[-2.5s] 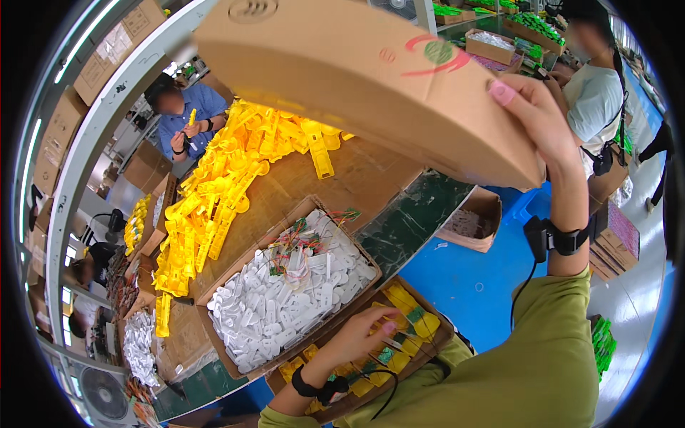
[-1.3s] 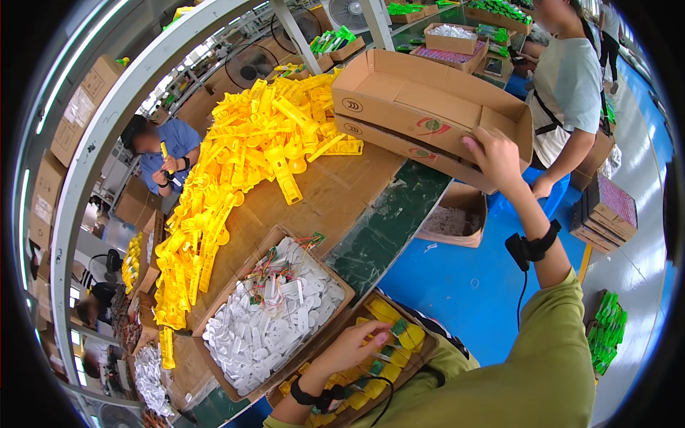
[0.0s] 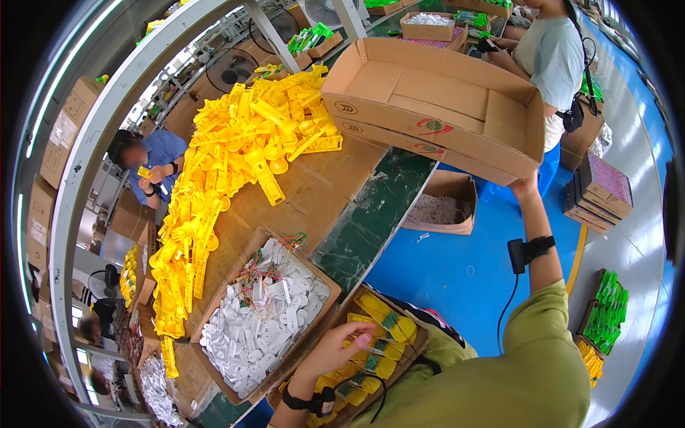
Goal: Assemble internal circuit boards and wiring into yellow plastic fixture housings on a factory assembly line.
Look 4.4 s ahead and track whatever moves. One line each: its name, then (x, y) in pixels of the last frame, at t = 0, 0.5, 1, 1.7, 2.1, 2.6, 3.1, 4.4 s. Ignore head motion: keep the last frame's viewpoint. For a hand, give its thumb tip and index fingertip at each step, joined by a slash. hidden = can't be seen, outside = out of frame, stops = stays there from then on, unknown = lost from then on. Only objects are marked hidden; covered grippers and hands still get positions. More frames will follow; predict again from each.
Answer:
shallow printed cardboard tray: (433, 101) (543, 229) (498, 274) (476, 261) (475, 279) stops
shallow printed cardboard tray: (423, 149) (519, 264) (474, 302) (461, 292) hidden hidden hidden hidden
left hand: (369, 337)/(373, 327) (380, 344)/(386, 332) (387, 336)/(391, 326) (381, 331)/(381, 323) (349, 370)/(350, 358) outside outside outside
right hand: (532, 149)/(515, 142) (584, 287)/(575, 279) (529, 304)/(525, 303) (510, 284)/(510, 286) (531, 272)/(528, 276) (504, 158)/(496, 152) (452, 105)/(433, 102) (468, 373)/(472, 378)

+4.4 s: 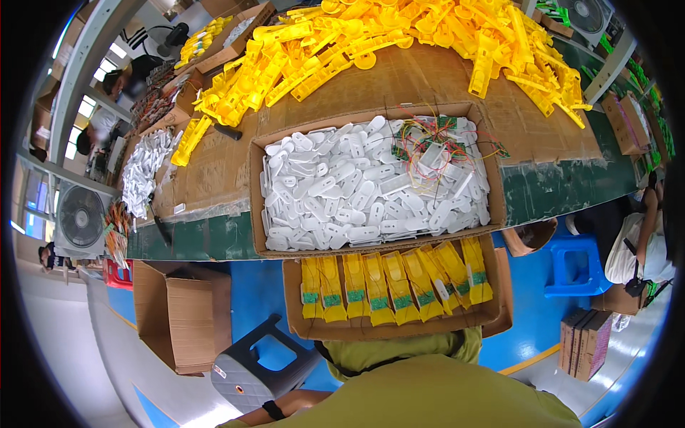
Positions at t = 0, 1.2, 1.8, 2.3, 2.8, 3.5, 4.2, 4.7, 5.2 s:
yellow plastic housing: (482, 70) (482, 70) (482, 70) (482, 70) (499, 84) (521, 165) (420, 232) (418, 300) (432, 301)
small white plastic plate: hidden hidden hidden hidden hidden (283, 196) (362, 245) (412, 287) (410, 293)
left hand: (318, 403)/(324, 398) (346, 389)/(337, 385) (342, 377)/(340, 373) (288, 285)/(285, 287) (271, 216)/(266, 207) (275, 175)/(271, 173) (361, 255)/(352, 217) (388, 291)/(395, 279) (395, 312)/(398, 297)
right hand: (460, 366)/(455, 371) (467, 363)/(470, 363) (488, 344)/(487, 340) (491, 77)/(502, 78) (488, 75)/(495, 72) (544, 160)/(514, 155) (471, 233)/(422, 220) (438, 302)/(421, 287) (432, 299)/(424, 299)

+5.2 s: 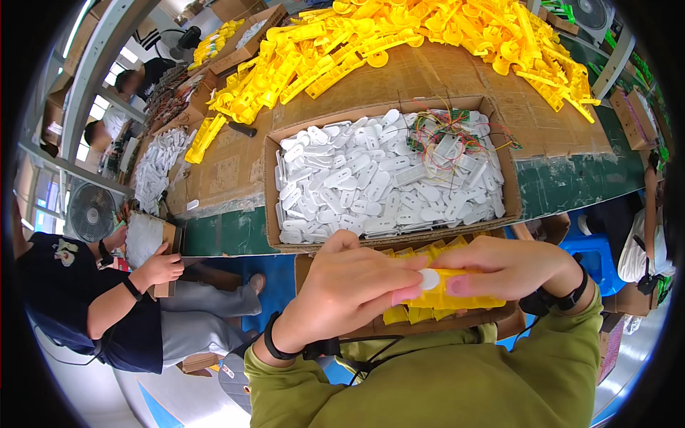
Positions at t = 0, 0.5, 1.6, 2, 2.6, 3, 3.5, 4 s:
yellow plastic housing: (449, 288) (425, 277) (425, 295) (429, 284) (408, 272) (405, 262) (363, 223) (393, 240)
small white plastic plate: (427, 279) (415, 266) (398, 298) (387, 294) (368, 285) (368, 278) (362, 273) hidden
green circuit board with wires: (514, 143) (514, 143) (514, 143) (512, 142) (510, 140) (544, 112) (540, 191) (497, 275)
left hand: (412, 300)/(415, 283) (396, 279)/(404, 262) (409, 323)/(401, 287) (405, 311)/(404, 287) (393, 306)/(391, 276) (392, 295)/(393, 270) (433, 268)/(421, 236) (476, 288)/(463, 256)
right hand: (450, 285)/(441, 287) (433, 278)/(438, 279) (438, 309)/(449, 290) (468, 141)/(468, 143) (513, 142)/(511, 133) (543, 120)/(542, 114) (544, 214)/(538, 193) (499, 290)/(503, 272)

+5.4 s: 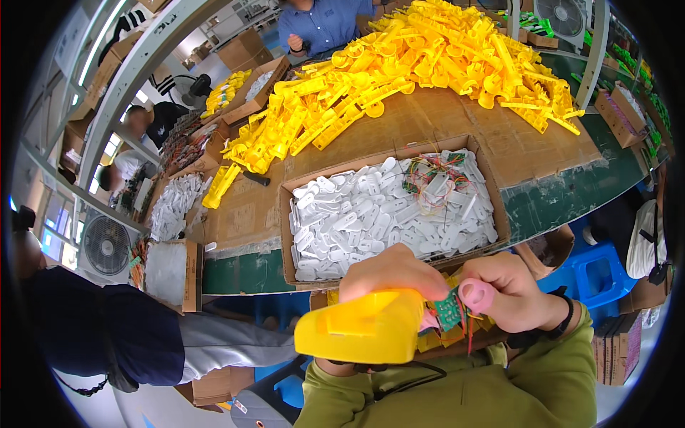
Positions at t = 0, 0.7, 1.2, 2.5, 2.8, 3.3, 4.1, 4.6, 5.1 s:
yellow plastic housing: (362, 326) (385, 228) (410, 221) (463, 207) (467, 223) (475, 240) (473, 255) (468, 266) (453, 258)
small white plastic plate: hidden (378, 292) (395, 293) (437, 244) (437, 253) (441, 265) (440, 288) (430, 316) (429, 306)
green circuit board with wires: (448, 311) (430, 310) (414, 302) (448, 254) (451, 268) (458, 280) (452, 302) (451, 317) (460, 309)
left hand: (440, 322)/(437, 293) (323, 275)/(433, 253) (348, 253)/(448, 251) (436, 275)/(422, 258) (430, 290)/(425, 278) (433, 301)/(431, 289) (427, 329)/(421, 312) (423, 341)/(443, 288) (450, 317)/(454, 267)
right hand: (462, 295)/(469, 306) (446, 314)/(463, 309) (430, 309)/(454, 307) (462, 256)/(445, 227) (467, 271)/(446, 233) (467, 294)/(439, 260) (460, 312)/(440, 262) (455, 336)/(445, 257) (466, 327)/(451, 257)

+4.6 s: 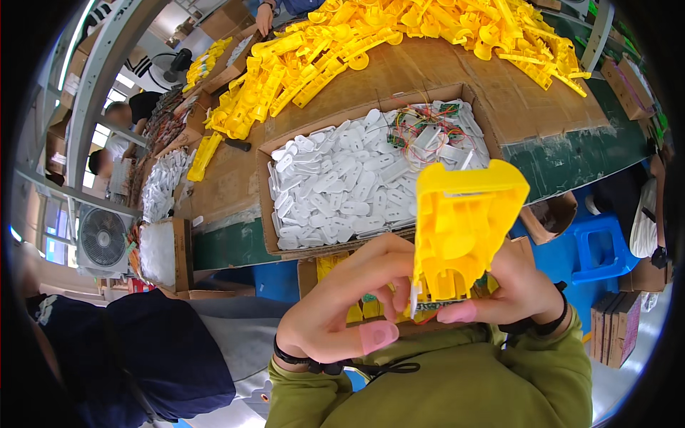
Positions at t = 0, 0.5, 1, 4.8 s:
yellow plastic housing: (460, 238) (442, 227) (438, 223) (543, 203)
small white plastic plate: (414, 297) (412, 285) (411, 283) (518, 223)
green circuit board with wires: (436, 306) (445, 298) (445, 292) (529, 240)
left hand: (405, 328)/(430, 264) (438, 298)/(443, 239) (440, 294)/(441, 233) unknown
right hand: (444, 320)/(433, 225) (457, 311)/(439, 226) (456, 303)/(442, 241) (546, 242)/(541, 193)

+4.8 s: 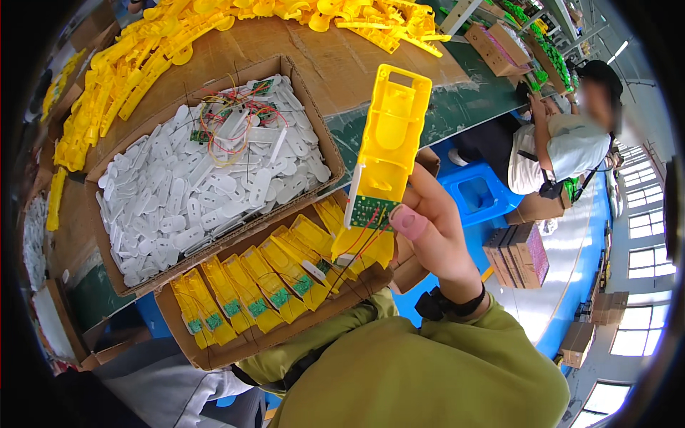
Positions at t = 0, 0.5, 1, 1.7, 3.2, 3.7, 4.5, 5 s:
yellow plastic housing: (383, 166) (373, 170) (297, 201) (240, 209) (240, 237) (276, 200) (253, 230) (213, 215)
small white plastic plate: (353, 196) (343, 197) (274, 248) (216, 251) (231, 316) (241, 261) (232, 321) (218, 298)
green circuit board with wires: (372, 213) (364, 215) (302, 263) (243, 268) (274, 318) (268, 279) (268, 317) (251, 303)
right hand: (395, 211)/(380, 156) (388, 214)/(371, 160) (329, 252)/(296, 191) (260, 271)/(243, 187) (287, 318)/(252, 263) (301, 284)/(272, 200) (284, 309)/(239, 235) (276, 294)/(231, 225)

